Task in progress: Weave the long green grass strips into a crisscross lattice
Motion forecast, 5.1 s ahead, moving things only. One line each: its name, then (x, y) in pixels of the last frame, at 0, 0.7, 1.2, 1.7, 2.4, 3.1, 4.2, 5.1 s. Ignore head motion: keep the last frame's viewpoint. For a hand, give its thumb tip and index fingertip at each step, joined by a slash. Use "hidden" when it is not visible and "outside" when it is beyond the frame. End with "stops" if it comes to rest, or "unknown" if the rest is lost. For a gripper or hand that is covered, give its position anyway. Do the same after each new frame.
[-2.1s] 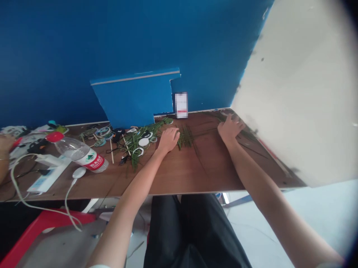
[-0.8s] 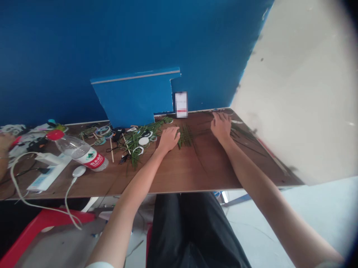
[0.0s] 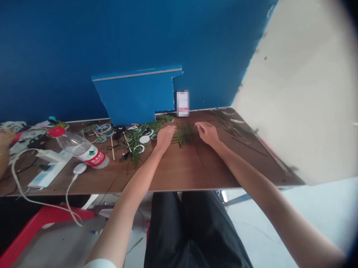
left hand: (175, 129)/(175, 130) (179, 132)/(177, 131) (173, 129)/(176, 120) (174, 130)/(178, 124) (174, 130)/(179, 125) stops
right hand: (199, 126)/(194, 125) (197, 129)/(194, 129) (237, 123)/(236, 121) (239, 125)/(239, 123) (237, 118)/(238, 116) (232, 121)/(235, 115) (235, 119)/(236, 115) (228, 116)/(231, 115)

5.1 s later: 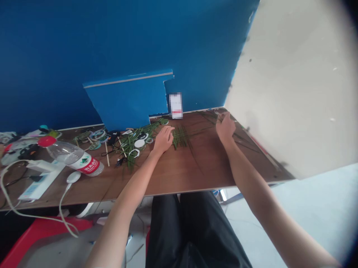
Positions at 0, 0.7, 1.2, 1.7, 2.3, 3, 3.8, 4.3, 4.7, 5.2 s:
long green grass strip: hidden hidden hidden hidden hidden hidden hidden hidden (212, 118) (193, 131)
right hand: (220, 117)/(223, 115) (221, 122)/(221, 116) (212, 123)/(212, 116) (214, 122)/(212, 118) (218, 118)/(216, 117) (201, 135)/(202, 133) (228, 124)/(230, 122) (219, 127)/(223, 122) (210, 122)/(209, 120) (193, 131)/(191, 131)

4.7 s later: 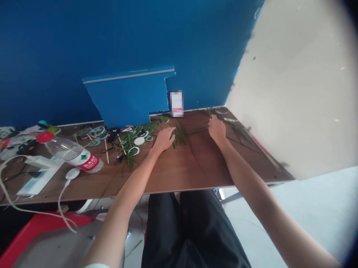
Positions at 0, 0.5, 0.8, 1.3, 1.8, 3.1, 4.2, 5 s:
long green grass strip: (213, 117) (193, 130) (193, 130) (193, 130) (192, 126) (192, 132) (201, 128) (196, 131)
left hand: (174, 135)/(176, 128) (173, 135)/(176, 130) (173, 136)/(176, 134) (173, 136)/(176, 135) (174, 135)/(177, 132) (178, 135)/(184, 134) (190, 134)/(192, 136) (190, 132)/(189, 134)
right hand: (211, 121)/(210, 119) (194, 130)/(192, 129) (194, 130)/(194, 129) (194, 129)/(195, 132) (195, 127)/(195, 128) (201, 130)/(198, 132) (210, 122)/(206, 121) (204, 131)/(203, 133)

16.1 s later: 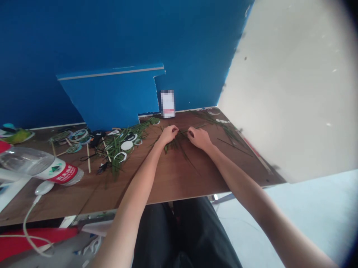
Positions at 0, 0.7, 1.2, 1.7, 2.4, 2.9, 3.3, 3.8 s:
left hand: (177, 131)/(179, 131) (189, 132)/(194, 131) (215, 161)/(219, 155) (201, 157)/(206, 157) (180, 150)/(183, 148) (177, 145)/(177, 140) (183, 142)/(177, 133) (187, 141)/(180, 128)
right hand: (190, 134)/(189, 134) (197, 129)/(193, 123) (198, 123)/(198, 117) (189, 131)/(187, 120) (185, 132)/(179, 128) stops

